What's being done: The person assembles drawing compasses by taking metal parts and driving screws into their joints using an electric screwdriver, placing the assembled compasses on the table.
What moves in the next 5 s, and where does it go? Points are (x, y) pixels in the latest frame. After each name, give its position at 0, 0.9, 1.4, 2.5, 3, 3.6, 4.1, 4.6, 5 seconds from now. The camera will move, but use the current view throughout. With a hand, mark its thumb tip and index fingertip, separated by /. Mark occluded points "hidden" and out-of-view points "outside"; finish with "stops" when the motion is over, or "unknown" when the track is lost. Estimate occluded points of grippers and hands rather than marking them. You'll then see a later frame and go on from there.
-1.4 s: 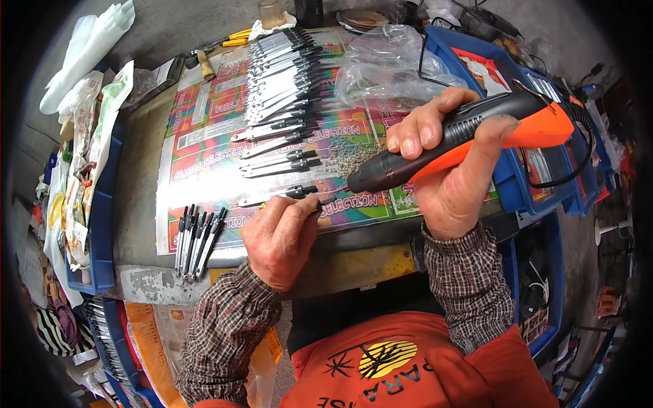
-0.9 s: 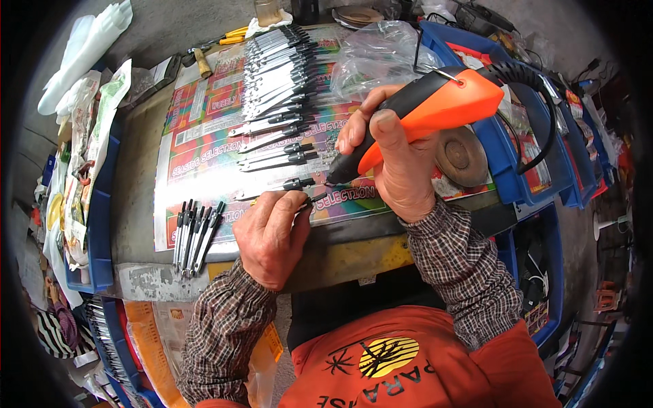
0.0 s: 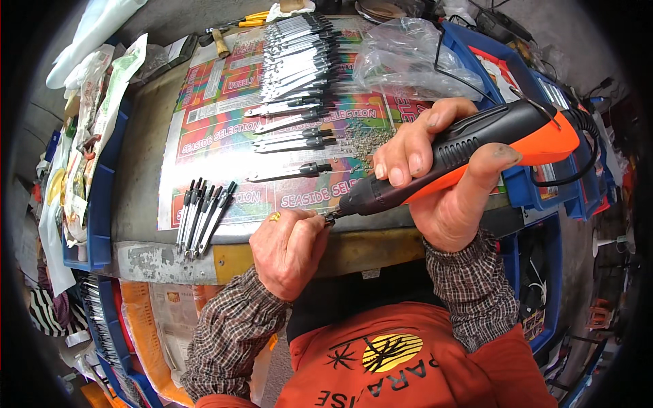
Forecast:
black and orange electric screwdriver: (464, 153) (478, 155) (504, 180) (443, 300) (421, 304) (407, 303) (387, 324) (366, 335) (394, 326)
silver drawing compass with black head: (318, 221) (324, 222) (321, 229) (323, 297) (330, 285) stops
left hand: (319, 224)/(319, 218) (317, 231)/(326, 218) (318, 233)/(324, 220) (323, 285)/(326, 278) (329, 273)/(332, 274) stops
right hand: (520, 161)/(438, 116) (527, 162)/(457, 118) (541, 206)/(472, 134) (446, 366)/(387, 244) (432, 375)/(366, 265) (427, 372)/(364, 268) (366, 388)/(331, 298) outside/(328, 305) (384, 387)/(323, 264)

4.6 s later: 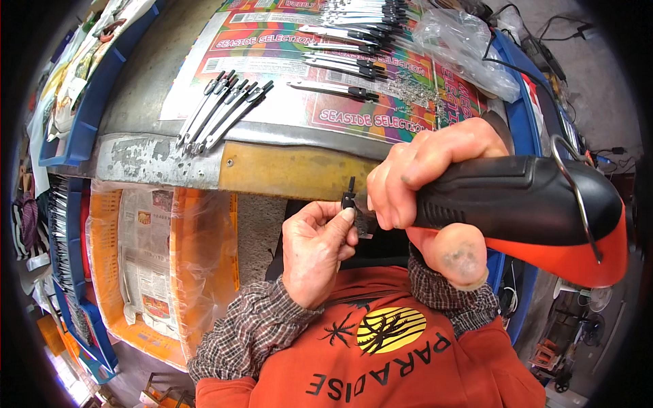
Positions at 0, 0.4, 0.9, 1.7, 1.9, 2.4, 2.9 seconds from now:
black and orange electric screwdriver: (502, 206) (509, 213) (491, 204) (479, 202) (485, 198) (520, 194) (511, 182)
left hand: (351, 209)/(352, 212) (351, 208)/(353, 211) (352, 210)/(353, 211) (352, 210)/(352, 211) (351, 207)/(351, 210) (339, 212)/(338, 214) (243, 109)/(201, 95)
right hand: (477, 328)/(448, 178) (486, 295)/(417, 152) (478, 277)/(410, 167) (453, 238)/(388, 173) (385, 277)/(376, 167) (547, 243)/(472, 139) (520, 200)/(477, 143)

